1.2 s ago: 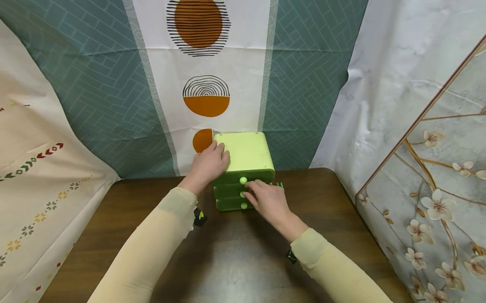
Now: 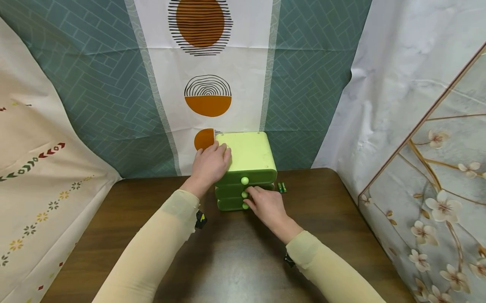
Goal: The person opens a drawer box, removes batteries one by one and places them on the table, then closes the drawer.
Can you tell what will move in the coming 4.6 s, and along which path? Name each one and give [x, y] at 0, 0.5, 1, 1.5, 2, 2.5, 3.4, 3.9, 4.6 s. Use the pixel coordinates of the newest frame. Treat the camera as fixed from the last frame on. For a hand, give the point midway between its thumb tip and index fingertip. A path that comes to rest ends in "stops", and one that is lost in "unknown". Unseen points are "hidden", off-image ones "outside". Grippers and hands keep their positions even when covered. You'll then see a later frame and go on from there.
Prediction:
green plastic drawer with round knob: [241, 193] [241, 193] [241, 193] [241, 193] [241, 193] [241, 193] [243, 197] [244, 199] [245, 203]
right hand: [243, 198] [243, 198] [243, 197] [243, 197] [243, 198] [243, 198] [244, 205] [244, 211] [245, 217]

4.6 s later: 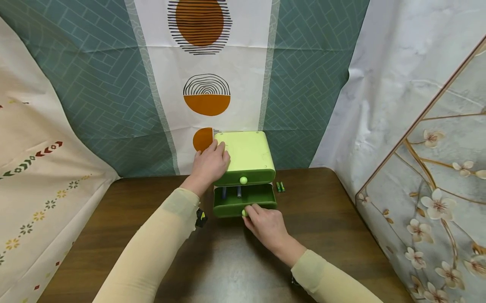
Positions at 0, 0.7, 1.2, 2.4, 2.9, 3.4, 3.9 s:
right hand: [244, 216] [245, 221] [247, 225] [247, 230] [246, 230] stops

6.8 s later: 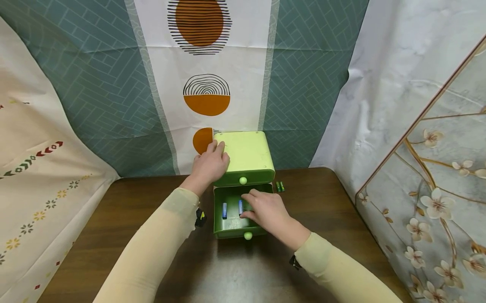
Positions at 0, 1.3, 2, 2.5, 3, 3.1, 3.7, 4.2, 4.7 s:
blue battery: [241, 208] [241, 207] [240, 207] [241, 208] [240, 207] [240, 206] [242, 206] [246, 206] [255, 203]
right hand: [239, 208] [239, 210] [238, 211] [238, 211] [237, 209] [237, 209] [240, 209] [243, 209] [253, 208]

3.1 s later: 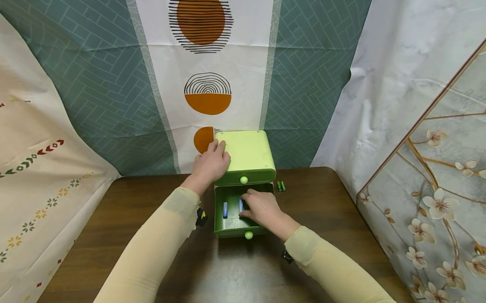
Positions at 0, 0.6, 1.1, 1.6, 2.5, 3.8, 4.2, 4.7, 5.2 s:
blue battery: [241, 205] [243, 206] [247, 205] [256, 202] [274, 194] [288, 196] [286, 200] [284, 205] [284, 205]
right hand: [238, 208] [240, 209] [244, 208] [254, 207] [272, 197] [287, 200] [286, 205] [282, 210] [282, 209]

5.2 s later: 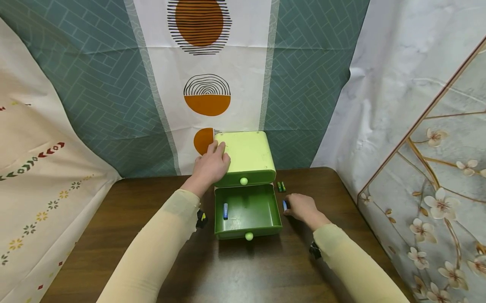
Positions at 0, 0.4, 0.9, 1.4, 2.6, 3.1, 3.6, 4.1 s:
right hand: [283, 210] [282, 208] [280, 206] [280, 206] [282, 203] [285, 198] [283, 197] [275, 196]

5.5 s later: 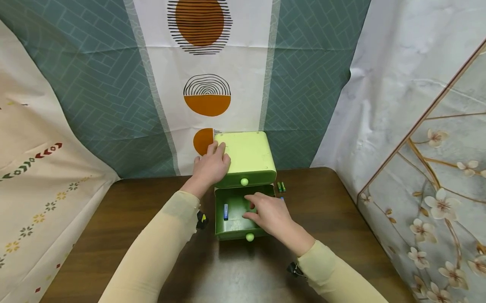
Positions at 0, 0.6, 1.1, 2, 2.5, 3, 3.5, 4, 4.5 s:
right hand: [241, 209] [233, 211] [227, 212] [224, 213] [223, 214] [224, 215] [225, 216] [226, 218] [225, 213]

